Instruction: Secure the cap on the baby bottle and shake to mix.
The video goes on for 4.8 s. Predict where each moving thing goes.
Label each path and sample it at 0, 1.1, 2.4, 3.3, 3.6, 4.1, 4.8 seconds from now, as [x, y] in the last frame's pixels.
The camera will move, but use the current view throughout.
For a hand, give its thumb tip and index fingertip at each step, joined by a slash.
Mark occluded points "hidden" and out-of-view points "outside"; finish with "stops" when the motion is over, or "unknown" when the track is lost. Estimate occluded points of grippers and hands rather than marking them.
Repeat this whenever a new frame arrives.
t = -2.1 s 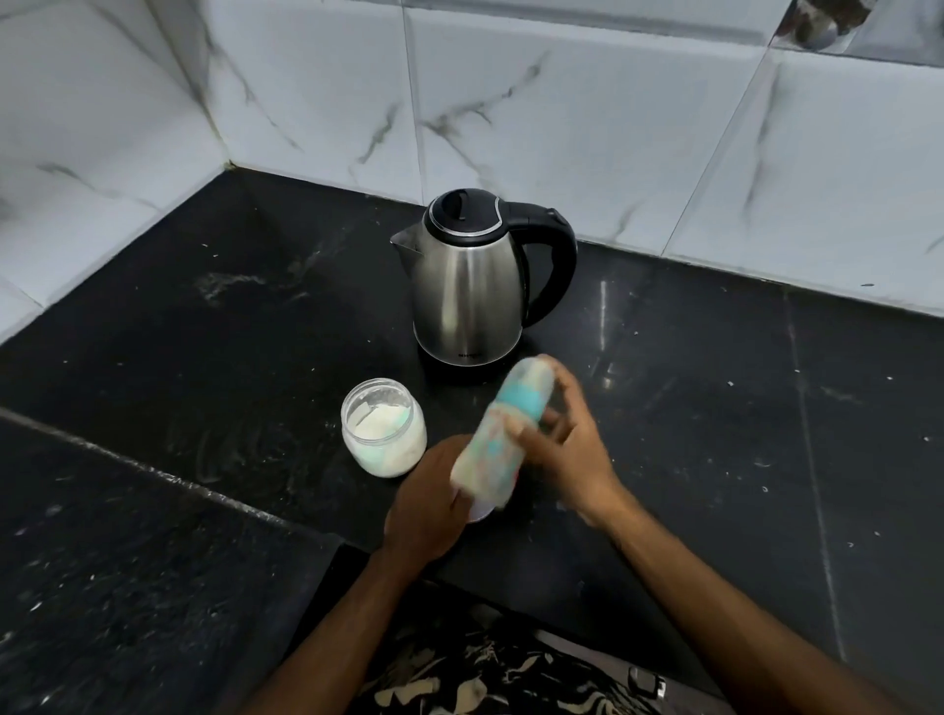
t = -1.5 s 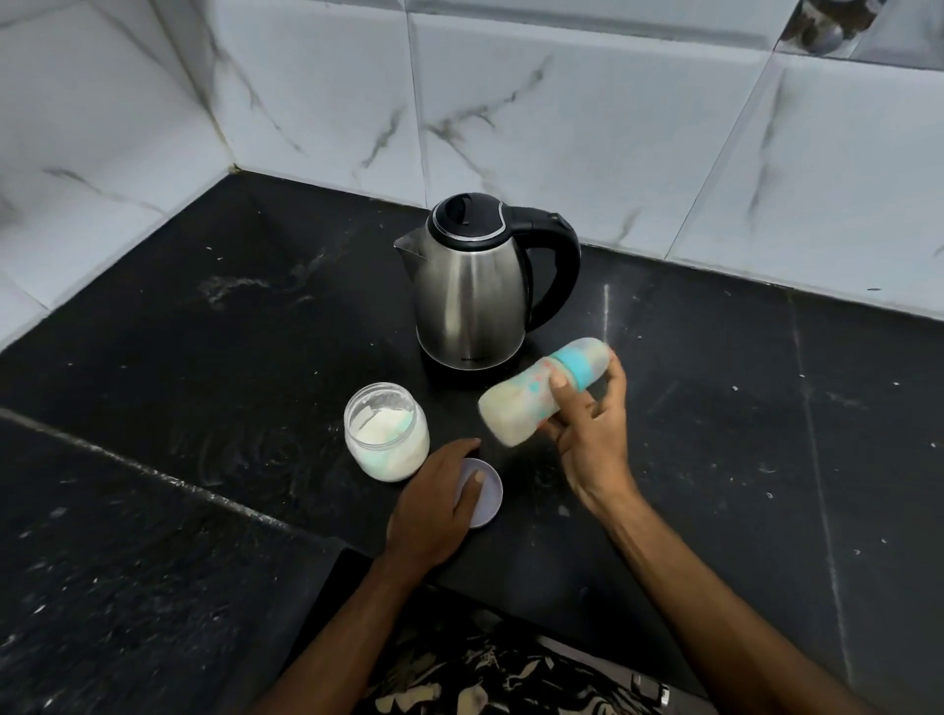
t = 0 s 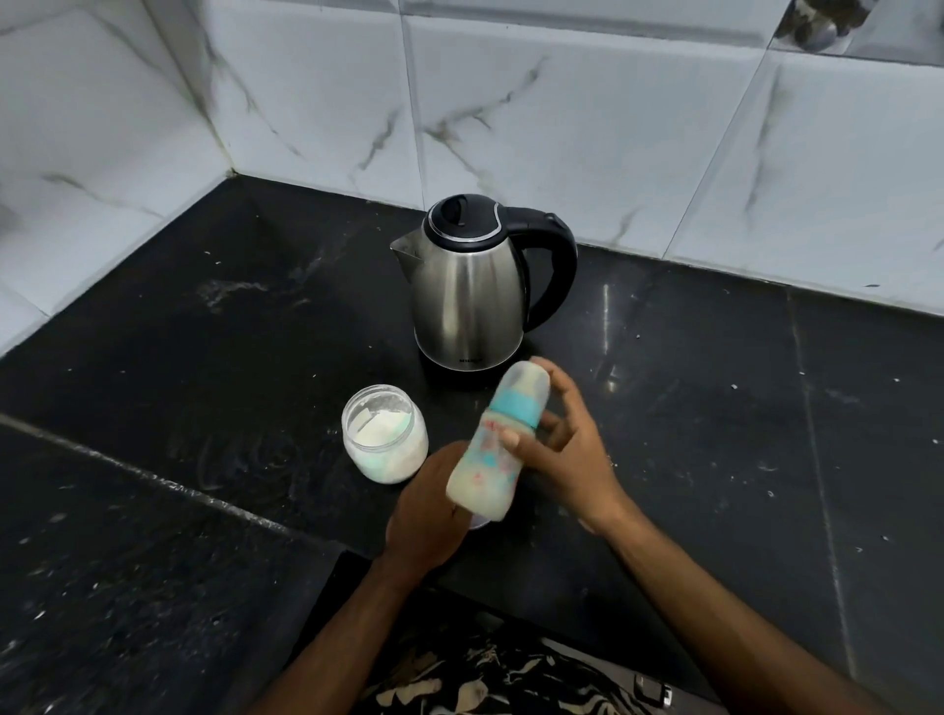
baby bottle with teal collar: [499, 441] [504, 426] [492, 450] [529, 389] [535, 385] [482, 447] [545, 377]
left hand: [487, 491]/[472, 449] [471, 481]/[473, 451] [485, 486]/[472, 446] [473, 473]/[468, 446] [472, 474]/[468, 448] [487, 487]/[465, 449] [474, 472]/[474, 443]
right hand: [500, 436]/[528, 365] [507, 414]/[544, 362] [493, 440]/[527, 376] [531, 375]/[571, 348] [535, 370]/[576, 341] [478, 441]/[513, 367] [544, 379]/[587, 312]

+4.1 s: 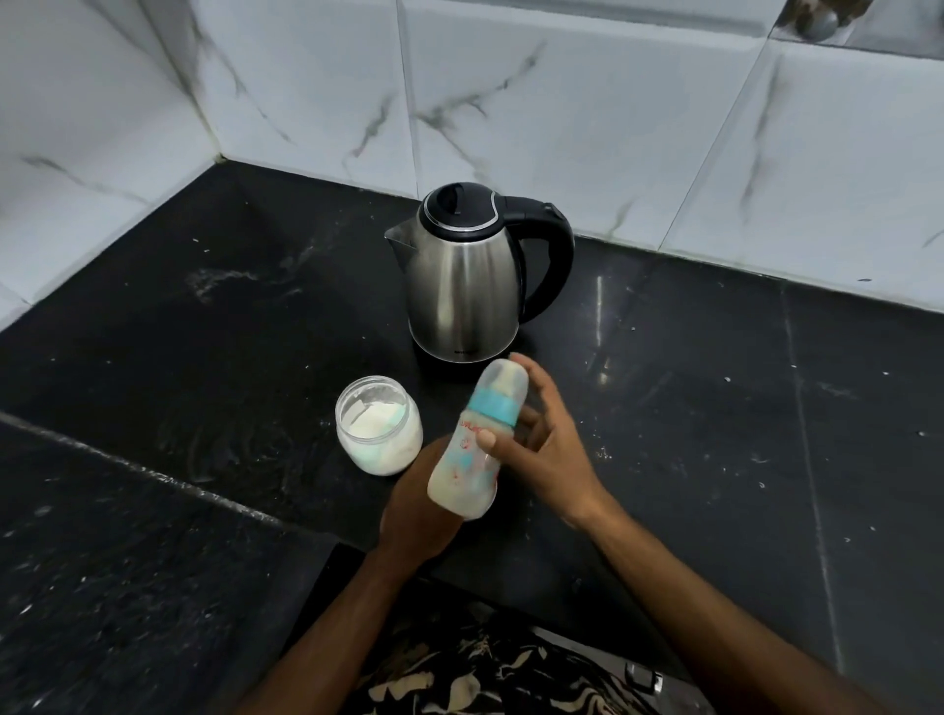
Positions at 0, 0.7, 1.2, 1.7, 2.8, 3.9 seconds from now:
baby bottle with teal collar: [478, 439] [542, 370] [552, 378] [488, 433] [518, 420] [537, 379]
left hand: [482, 479]/[460, 441] [469, 465]/[469, 435] [469, 465]/[470, 434] [479, 478]/[465, 442] [474, 472]/[470, 435] [470, 467]/[470, 434]
right hand: [475, 433]/[509, 359] [541, 371]/[585, 304] [564, 364]/[587, 331] [489, 424]/[514, 354] [523, 406]/[554, 353] [534, 380]/[579, 320]

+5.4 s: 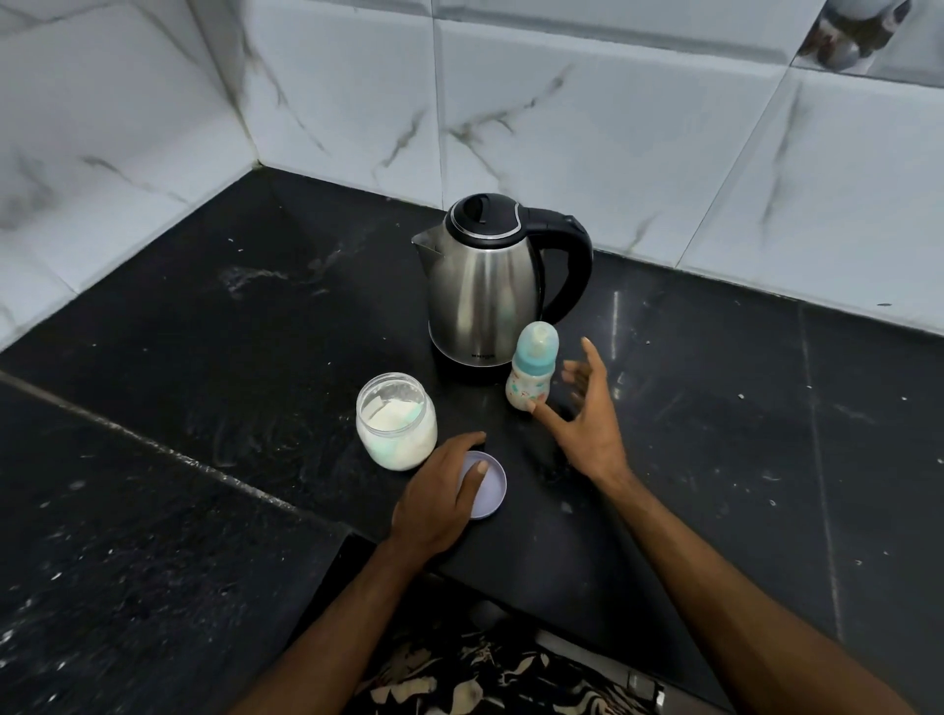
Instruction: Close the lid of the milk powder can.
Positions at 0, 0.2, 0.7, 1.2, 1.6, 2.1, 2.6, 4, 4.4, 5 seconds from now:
round lavender jar lid: [481, 484] [480, 488] [475, 490] [462, 487] [395, 427] [325, 418] [328, 407] [319, 412] stops
left hand: [481, 460]/[482, 435] [483, 458]/[479, 429] [502, 502]/[472, 442] [476, 460]/[474, 441] [381, 472]/[370, 458] [419, 447]/[372, 377] [419, 444]/[374, 379] [418, 448]/[374, 384] [416, 445]/[364, 375] [414, 445]/[368, 380]
right hand: [527, 406]/[581, 343] [535, 433]/[586, 375] [523, 482]/[533, 426] [460, 507]/[483, 429] [439, 444]/[430, 361] [391, 437]/[359, 366] [374, 440]/[372, 359] [375, 439]/[368, 362] [367, 418]/[371, 349] [373, 421]/[368, 362]

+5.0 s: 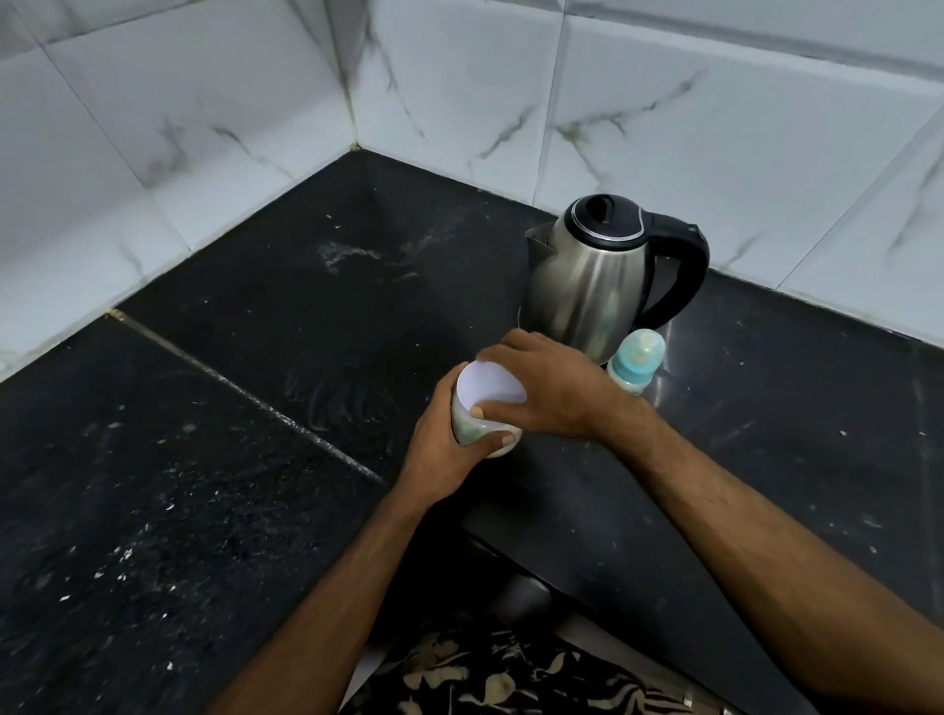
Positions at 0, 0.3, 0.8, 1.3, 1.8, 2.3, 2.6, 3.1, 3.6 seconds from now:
right hand: [478, 406]/[474, 349] [479, 422]/[466, 354] [481, 424]/[473, 339] [483, 428]/[472, 342] [485, 431]/[479, 337] [491, 430]/[476, 345] [492, 436]/[474, 341] [481, 429]/[475, 345] [474, 432]/[475, 344]

